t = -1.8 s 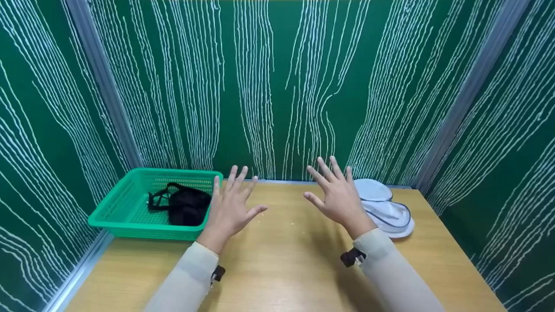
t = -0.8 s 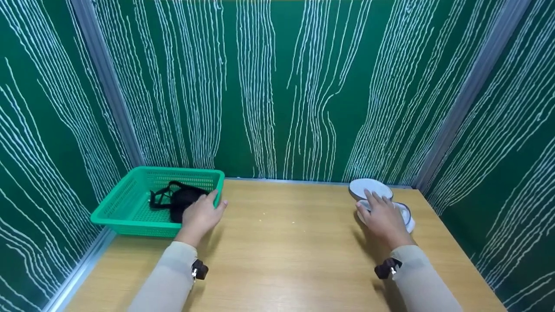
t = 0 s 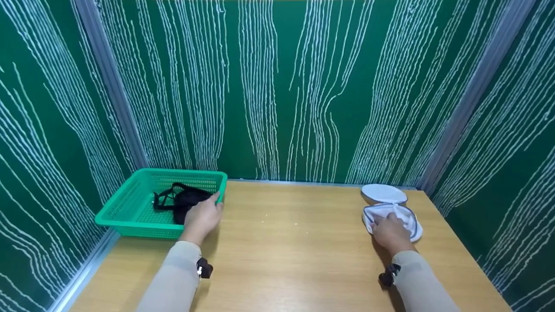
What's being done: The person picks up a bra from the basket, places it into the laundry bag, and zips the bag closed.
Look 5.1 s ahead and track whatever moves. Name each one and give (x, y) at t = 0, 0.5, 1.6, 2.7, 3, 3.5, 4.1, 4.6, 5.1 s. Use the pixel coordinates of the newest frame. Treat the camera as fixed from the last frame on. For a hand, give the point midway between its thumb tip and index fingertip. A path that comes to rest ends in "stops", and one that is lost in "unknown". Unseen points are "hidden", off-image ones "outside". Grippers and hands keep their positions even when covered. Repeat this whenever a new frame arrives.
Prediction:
white mesh laundry bag: (391, 212) hidden (387, 212) (370, 212) (363, 211) (351, 211) (340, 211) (336, 210) (328, 210)

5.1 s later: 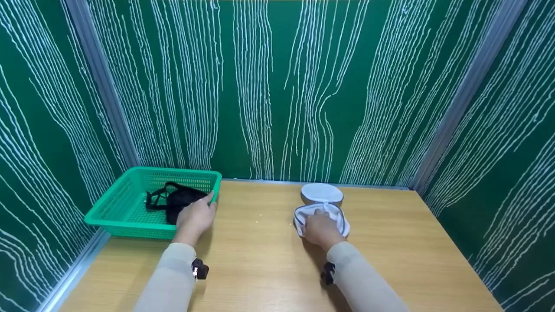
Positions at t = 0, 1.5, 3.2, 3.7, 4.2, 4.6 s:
black bra: (179, 201) (179, 201) hidden hidden (192, 208) (189, 190)
white mesh laundry bag: (322, 210) (295, 213) (295, 218) stops
right hand: (317, 224) (292, 228) (328, 212) stops

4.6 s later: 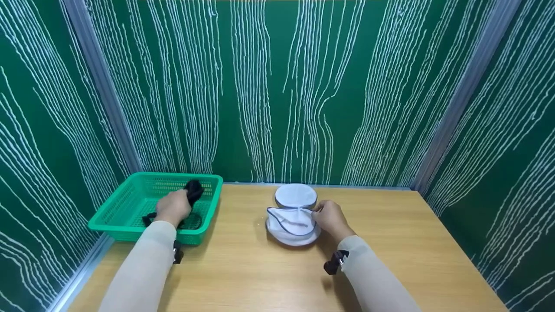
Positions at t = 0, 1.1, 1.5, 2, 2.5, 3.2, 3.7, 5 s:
black bra: (191, 194) (233, 152) (260, 152) (278, 174) (286, 199) (293, 216) (293, 218) (275, 225)
left hand: (200, 199) (247, 150) (273, 151) (290, 171) (296, 191) (304, 215) (301, 222) (277, 211)
right hand: (325, 214) (321, 212) (319, 213) (318, 212) (317, 212) (318, 203) (320, 199) (282, 214)

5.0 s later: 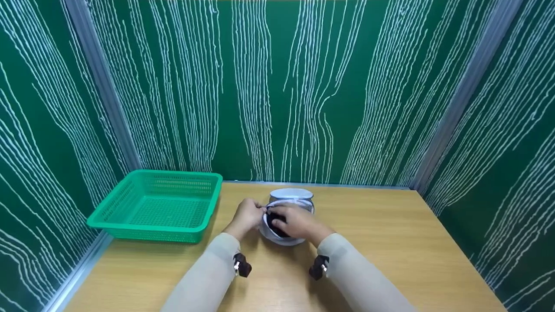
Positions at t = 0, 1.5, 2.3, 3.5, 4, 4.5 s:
black bra: (275, 223) hidden (288, 217) stops
left hand: (277, 209) (274, 188) (275, 193) (273, 202) (273, 199) (272, 196)
right hand: (282, 213) (293, 218) (295, 201) (318, 197) (321, 191) (322, 186)

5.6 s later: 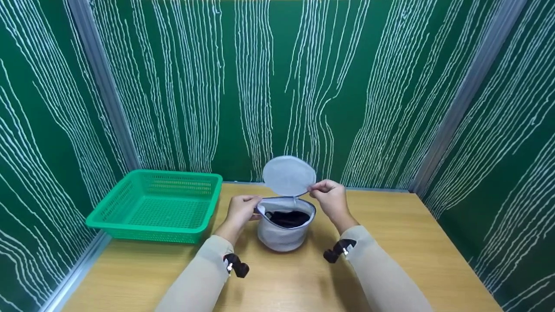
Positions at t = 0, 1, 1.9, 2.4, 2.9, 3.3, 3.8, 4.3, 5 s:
left hand: (272, 196) (271, 199) (280, 196) (285, 199) (288, 195) (289, 194) (290, 195) (289, 196) (282, 197)
right hand: (322, 188) (320, 199) (311, 200) (311, 199) (303, 194) (300, 197) (301, 199) (305, 196) (308, 197)

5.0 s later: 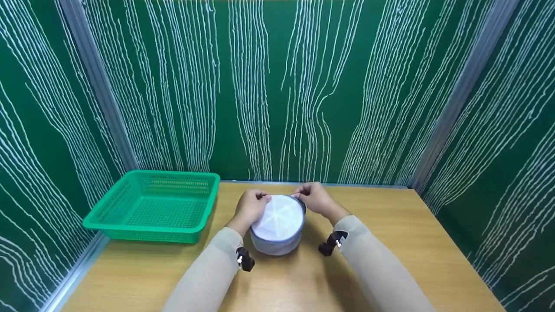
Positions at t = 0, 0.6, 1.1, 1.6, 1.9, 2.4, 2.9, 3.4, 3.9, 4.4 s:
left hand: (280, 195) (282, 192) (287, 191) (292, 195) (291, 196) (284, 197) (276, 194) (284, 193) (293, 193) (291, 195)

